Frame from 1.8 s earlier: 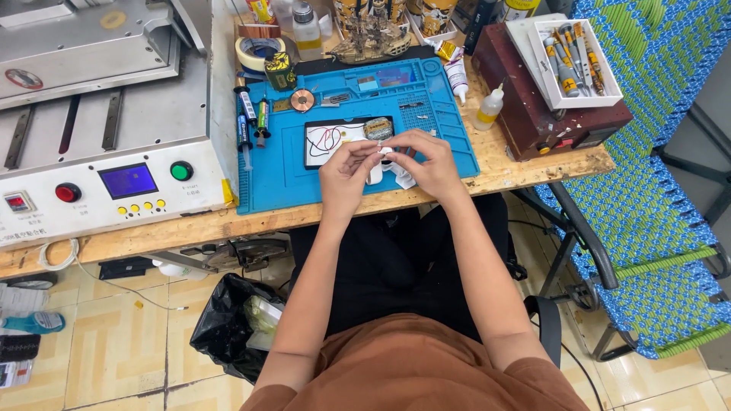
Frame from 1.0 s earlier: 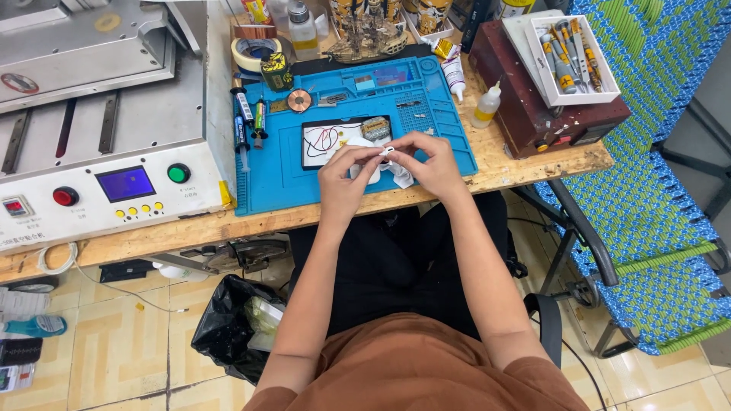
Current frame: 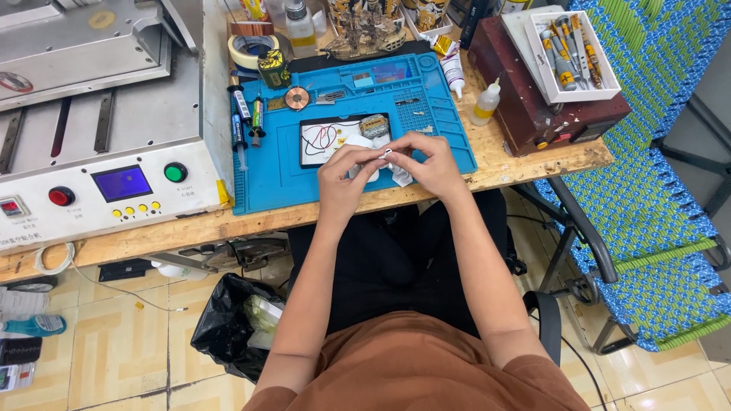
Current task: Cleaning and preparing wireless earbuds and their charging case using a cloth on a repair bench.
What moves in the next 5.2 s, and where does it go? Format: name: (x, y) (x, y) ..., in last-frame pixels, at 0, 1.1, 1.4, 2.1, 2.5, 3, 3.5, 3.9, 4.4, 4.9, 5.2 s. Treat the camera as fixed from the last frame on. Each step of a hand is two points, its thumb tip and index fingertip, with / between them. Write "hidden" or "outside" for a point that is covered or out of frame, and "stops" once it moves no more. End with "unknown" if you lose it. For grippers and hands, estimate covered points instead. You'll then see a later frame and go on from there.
white earbud charging case: (365, 170) (365, 170) (365, 170) (365, 170) (365, 170) (365, 170) (365, 168) (376, 149) (378, 151) (365, 146) (365, 146)
white wireless earbud: (386, 153) (383, 155) (392, 207) (414, 216) (403, 216) (436, 170) hidden hidden hidden hidden hidden
small white ear tip: (382, 156) (379, 155) (387, 206) (345, 201) hidden hidden hidden hidden hidden hidden hidden
left hand: (382, 158)/(383, 147) (378, 159)/(375, 152) (384, 207)/(384, 201) (345, 202)/(342, 196) (320, 155)/(320, 152) (363, 171)/(358, 160) (382, 177)/(362, 150) (388, 168)/(385, 130) (382, 165)/(375, 129) (374, 160)/(357, 126) (376, 160)/(360, 126)
right hand: (384, 155)/(384, 149) (380, 160)/(376, 149) (384, 208)/(382, 198) (417, 215)/(411, 206) (404, 215)/(398, 207) (434, 172)/(431, 160) (421, 156)/(421, 145) (385, 154)/(384, 131) (389, 167)/(390, 146) (386, 176)/(394, 165) (392, 167)/(392, 157)

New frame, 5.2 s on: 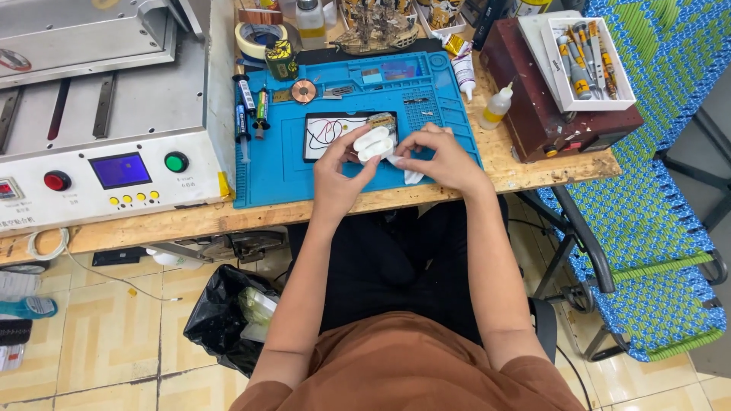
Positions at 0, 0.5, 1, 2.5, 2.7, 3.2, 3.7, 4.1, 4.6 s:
white earbud charging case: (372, 144) (376, 147) (377, 146) (381, 164) (379, 162) (385, 168) stops
white wireless earbud: hidden (434, 170) (434, 170) (434, 170) (434, 170) (434, 170) (434, 170) (434, 170) (429, 155)
crumpled white cloth: (407, 168) (401, 149) (409, 147) (374, 174) (376, 170) (408, 166) (404, 178) (488, 181) hidden
left hand: (382, 159)/(368, 123) (383, 159)/(372, 124) (384, 162)/(372, 127) (382, 184)/(381, 151) stops
right hand: (398, 166)/(398, 156) (403, 152)/(402, 137) (407, 150)/(417, 136) (376, 176)/(375, 175) (378, 177)/(379, 182) (406, 168)/(406, 167) (397, 178)/(401, 175) (480, 180)/(491, 162) (423, 157)/(424, 150)

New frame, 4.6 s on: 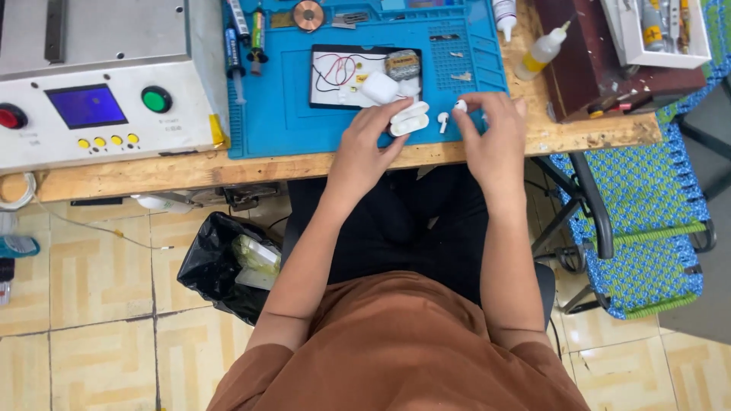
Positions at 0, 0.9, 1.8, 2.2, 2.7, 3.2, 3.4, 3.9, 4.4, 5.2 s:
white earbud charging case: (409, 119) (409, 119) (410, 118) (401, 117) (421, 108) (421, 116) (419, 117) (413, 115) (420, 110) (419, 109)
left hand: (405, 137)/(412, 99) (407, 136)/(411, 100) (406, 137)/(411, 100) (407, 139)/(397, 88) (343, 142)/(336, 127) (239, 166)/(253, 169) (240, 165)/(251, 163) (261, 130)/(263, 133) (340, 114)/(338, 114) (372, 128)/(360, 95)
right hand: (454, 109)/(457, 101) (443, 113)/(450, 105) (412, 25)/(423, 56) (413, 127)/(416, 96) (427, 123)/(435, 111) (426, 125)/(433, 115) (423, 127)/(429, 117) (420, 125)/(427, 117) (427, 122)/(433, 115) (425, 119)/(432, 112)

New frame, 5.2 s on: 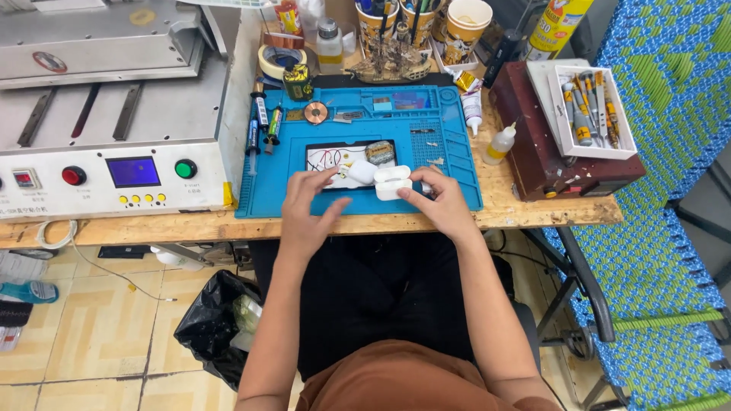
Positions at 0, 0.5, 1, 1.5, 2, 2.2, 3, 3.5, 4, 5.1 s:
white earbud charging case: (393, 183) (388, 189) (386, 189) (386, 192) (382, 189) (383, 188) (381, 189) (379, 188) (381, 190) (397, 180)
left hand: (350, 196)/(339, 170) (386, 207)/(387, 180) (385, 209)/(378, 171) (384, 207)/(384, 184) (379, 203)/(374, 175) (380, 206)/(370, 170) (381, 206)/(366, 161) (381, 208)/(366, 162) (382, 209)/(379, 175) (327, 175)/(329, 163)
right hand: (397, 191)/(404, 186) (394, 194)/(399, 192) (392, 196)/(396, 192) (390, 193)/(392, 193) (388, 202)/(391, 169) (388, 205)/(388, 172) (389, 206)/(388, 173) (387, 205)/(384, 173) (385, 208)/(383, 172) (398, 192)/(405, 166)

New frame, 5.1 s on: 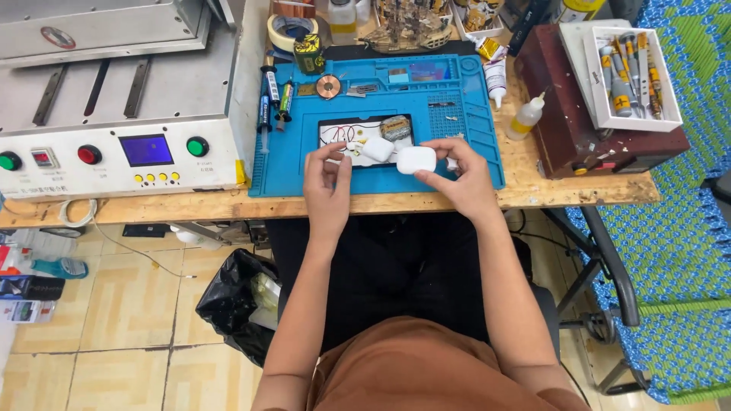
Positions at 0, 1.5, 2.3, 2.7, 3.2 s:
white earbud charging case: (416, 160) (401, 170) stops
white wireless earbud: (452, 164) hidden (403, 169) (407, 165) (421, 149)
small white ear tip: hidden hidden (397, 168) (403, 167) (418, 151)
left hand: (343, 154)/(344, 143) (366, 138)/(361, 128) (402, 173)/(401, 159) (403, 172)/(406, 153) (410, 181)/(404, 155)
right hand: (417, 172)/(425, 144) (405, 182)/(403, 155) (405, 178)/(403, 166) (411, 169)/(409, 168) (423, 153)/(420, 155)

